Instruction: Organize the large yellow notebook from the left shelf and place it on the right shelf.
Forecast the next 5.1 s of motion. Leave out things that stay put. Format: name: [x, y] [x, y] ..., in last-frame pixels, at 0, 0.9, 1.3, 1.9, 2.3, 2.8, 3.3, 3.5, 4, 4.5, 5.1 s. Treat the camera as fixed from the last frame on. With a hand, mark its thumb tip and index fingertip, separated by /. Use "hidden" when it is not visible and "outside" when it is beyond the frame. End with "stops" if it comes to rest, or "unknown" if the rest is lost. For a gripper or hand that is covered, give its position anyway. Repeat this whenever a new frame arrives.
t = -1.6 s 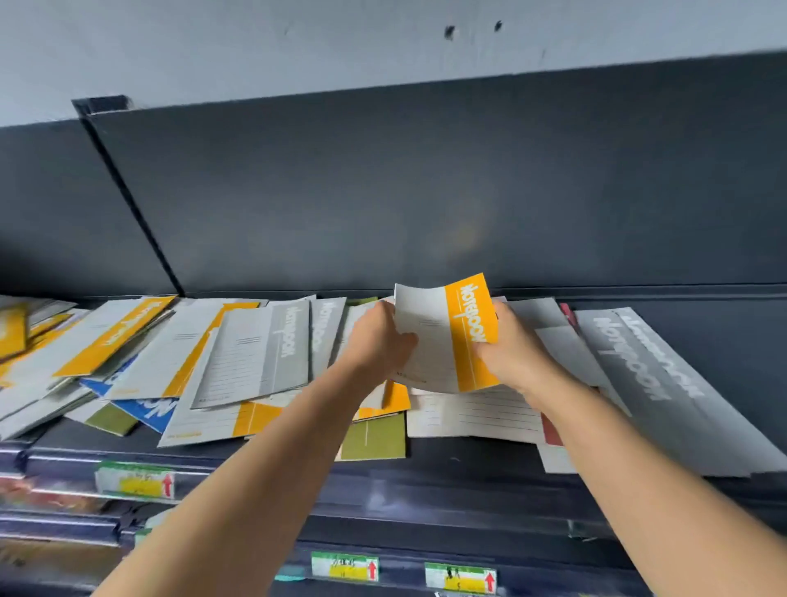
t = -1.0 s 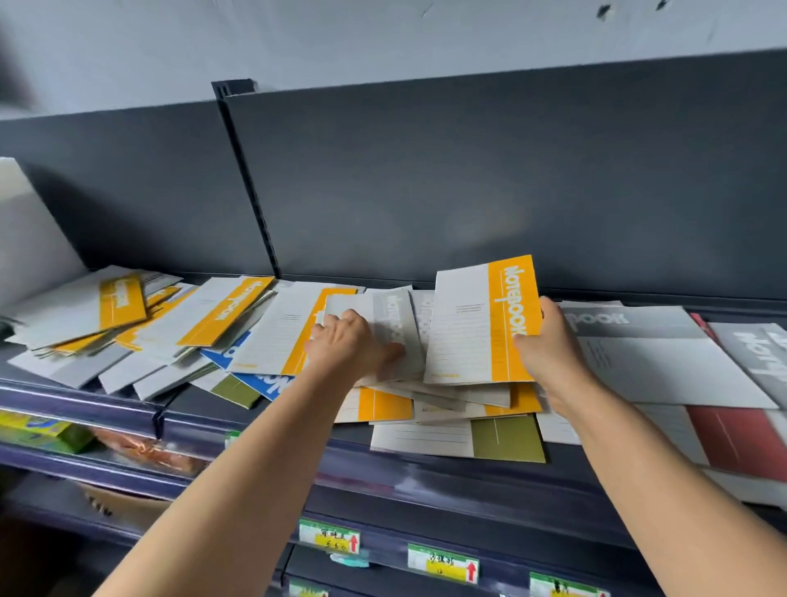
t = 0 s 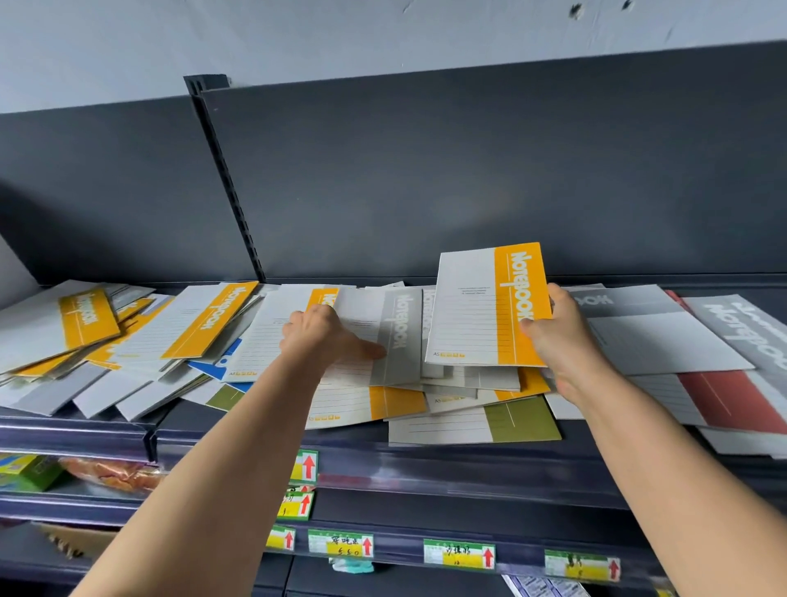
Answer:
yellow-striped notebook: [489, 306] [436, 318] [478, 301] [492, 328] [498, 310] [434, 311] [368, 360] [361, 363] [381, 301] [486, 350] [508, 311]
bunch of gray-striped notebooks: [375, 336] [398, 318] [408, 310] [427, 339] [427, 316] [326, 310] [265, 345] [245, 346] stops
yellow-striped notebook: [363, 401] [363, 401] [363, 401] [363, 401] [363, 401] [363, 401] hidden hidden hidden [485, 408] [530, 384]
right hand: [521, 310]/[526, 284] [470, 324]/[463, 306] [514, 305]/[509, 288] [532, 329]/[523, 316] [538, 315]/[527, 302] [471, 316]/[456, 296] [410, 356]/[410, 342] [389, 363]/[420, 327] [403, 325]/[432, 310] [519, 357]/[525, 344] [521, 325]/[532, 312]

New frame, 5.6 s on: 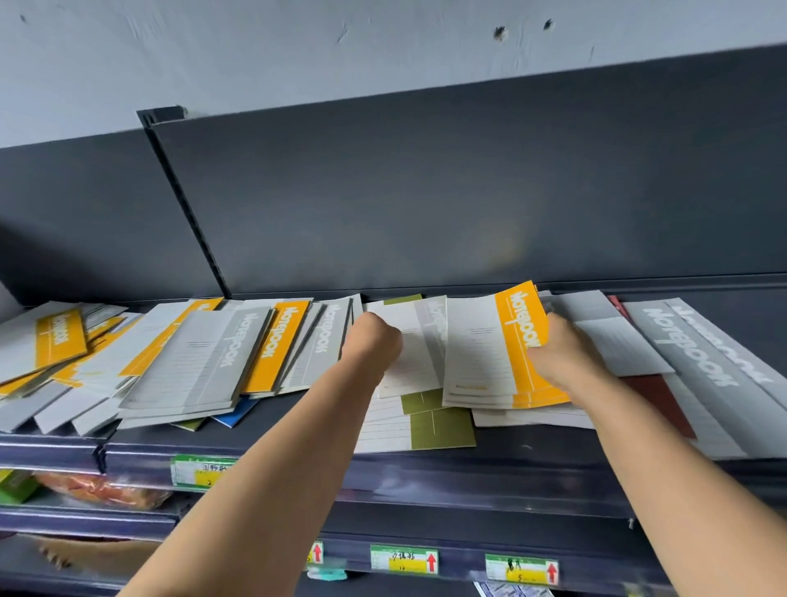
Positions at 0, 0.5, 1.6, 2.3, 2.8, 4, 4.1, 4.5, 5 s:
yellow-striped notebook: [498, 348] [439, 327] [274, 331] hidden hidden hidden hidden hidden hidden
bunch of gray-striped notebooks: [199, 362] [199, 362] [189, 314] outside hidden hidden hidden hidden hidden
yellow-striped notebook: [498, 398] [440, 388] hidden hidden hidden hidden hidden hidden hidden
yellow-striped notebook: [502, 405] [446, 393] hidden hidden hidden hidden hidden hidden hidden
gray-striped notebook: [412, 346] [371, 308] hidden hidden hidden hidden hidden hidden hidden
left hand: [374, 342]/[379, 344] [353, 320]/[358, 319] [163, 305]/[161, 309] outside unknown
right hand: [535, 345]/[536, 336] [472, 325]/[468, 316] [299, 333]/[297, 315] unknown

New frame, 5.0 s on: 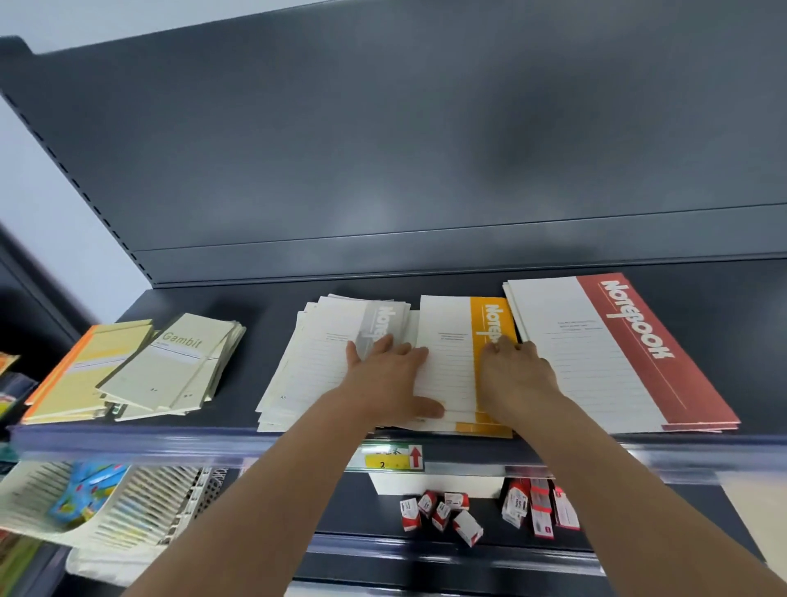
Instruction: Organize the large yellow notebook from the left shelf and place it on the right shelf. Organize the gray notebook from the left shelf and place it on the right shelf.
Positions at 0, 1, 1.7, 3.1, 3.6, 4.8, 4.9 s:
bunch of gray-striped notebooks: [342, 359] [325, 358] hidden hidden hidden hidden hidden
left hand: [442, 404]/[428, 345] [383, 376]/[404, 340] outside unknown
right hand: [496, 389]/[493, 354] [413, 379]/[424, 364] outside unknown

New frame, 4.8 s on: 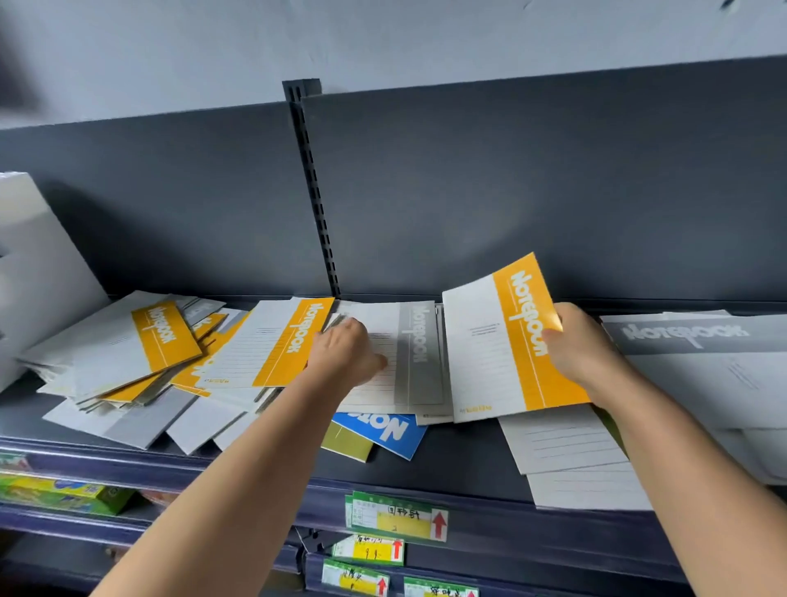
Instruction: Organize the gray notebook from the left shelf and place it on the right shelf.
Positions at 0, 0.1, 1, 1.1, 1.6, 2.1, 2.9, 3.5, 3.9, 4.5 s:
yellow-striped notebook: [510, 341] [521, 333] [355, 343] [351, 349] [343, 353] [343, 353] [310, 339] [265, 353] [273, 335] [316, 319]
bunch of gray-striped notebooks: [391, 357] [407, 360] [470, 363] [469, 363] [510, 367] [509, 347] [408, 315] [376, 351] [390, 328] [484, 333]
yellow-striped notebook: [273, 342] [273, 342] [273, 342] [273, 342] [273, 342] [273, 342] [273, 342] [264, 396] [281, 394] [329, 358]
left hand: [387, 353]/[356, 334] [408, 359]/[370, 339] [321, 334]/[308, 322] [327, 338]/[309, 306] [490, 363]/[467, 354] [482, 346]/[483, 337] [299, 327]/[285, 335] [281, 358]/[256, 342] [262, 320]/[248, 315] [312, 321]/[311, 310]
right hand: [553, 326]/[537, 324] [563, 328]/[546, 323] [481, 363]/[503, 334] [478, 368]/[502, 343] [532, 377]/[555, 347] [522, 368]/[554, 334] [420, 325]/[421, 311] [378, 352]/[381, 342] [390, 338]/[388, 328] [469, 369]/[467, 350]

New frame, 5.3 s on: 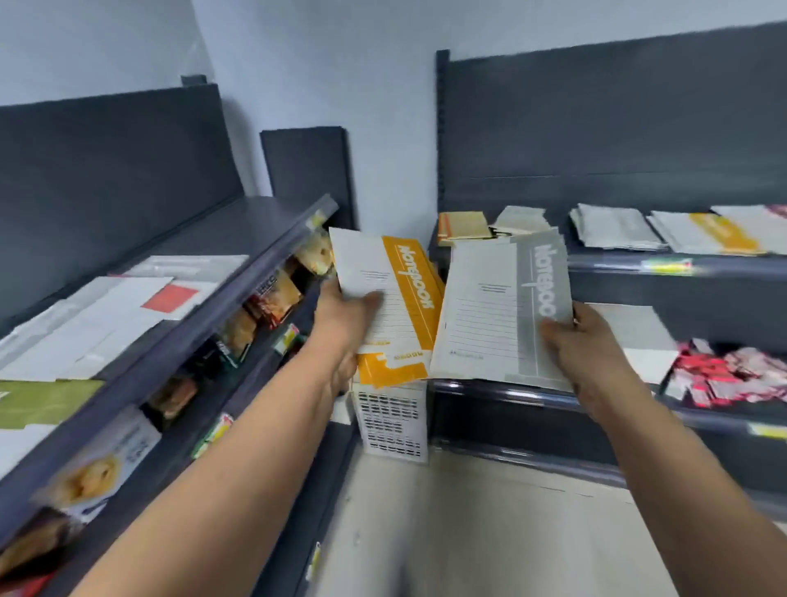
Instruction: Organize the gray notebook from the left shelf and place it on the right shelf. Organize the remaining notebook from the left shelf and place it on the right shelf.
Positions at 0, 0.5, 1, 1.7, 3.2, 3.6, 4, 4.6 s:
yellow-striped notebook: [387, 298] [585, 257] [648, 208] [718, 208] [690, 214] hidden hidden hidden
bunch of gray-striped notebooks: [504, 310] [706, 294] [774, 255] outside [627, 215] hidden hidden hidden
yellow-striped notebook: [391, 367] [565, 317] [634, 259] [685, 253] hidden hidden hidden hidden
left hand: [382, 291]/[365, 281] [570, 252]/[564, 242] [632, 206]/[626, 200] [694, 213]/[671, 207] [531, 218]/[522, 216] [446, 258]/[434, 269] [348, 317]/[331, 320] [204, 351]/[182, 352]
right hand: [539, 322]/[532, 306] [745, 308]/[744, 298] outside outside [572, 214]/[565, 208] [472, 246]/[456, 237] [381, 277]/[363, 267] [268, 301]/[254, 288]

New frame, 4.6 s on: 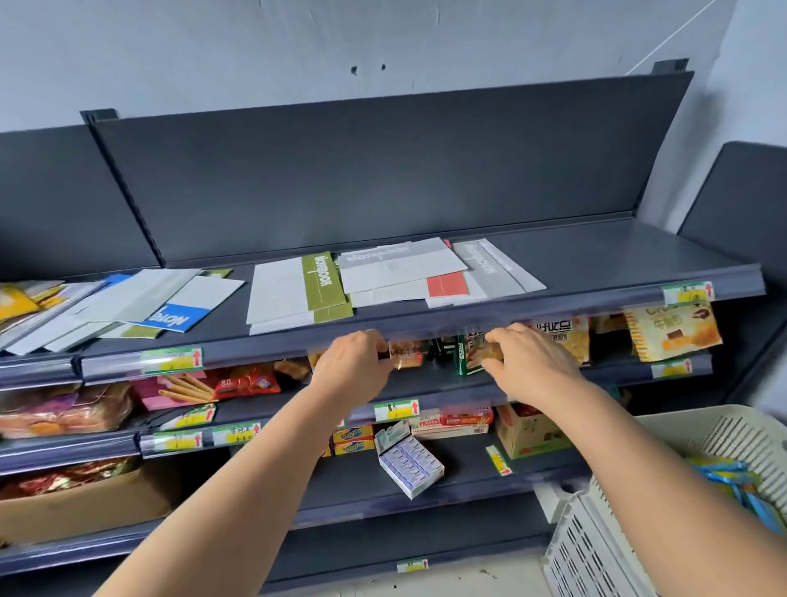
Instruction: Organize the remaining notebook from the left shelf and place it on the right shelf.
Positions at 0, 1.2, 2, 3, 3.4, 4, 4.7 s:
large gray-striped notebook: [400, 263] [430, 279] [458, 275] [457, 269] [445, 262] [401, 271] [412, 242]
large red-striped notebook: [424, 288] [424, 288] [382, 271] [390, 271] [371, 267] [306, 274] [303, 271]
left hand: [388, 353]/[383, 339] [416, 265]/[390, 259] [342, 256]/[341, 255] [394, 267]/[355, 268] [336, 264]/[325, 259] [307, 266]/[297, 258] [386, 226]/[385, 228]
right hand: [481, 354]/[487, 330] [455, 253]/[461, 254] [476, 282]/[461, 263] [455, 262]/[449, 256] [405, 286]/[397, 268] [366, 286]/[363, 269] [449, 255]/[450, 247]

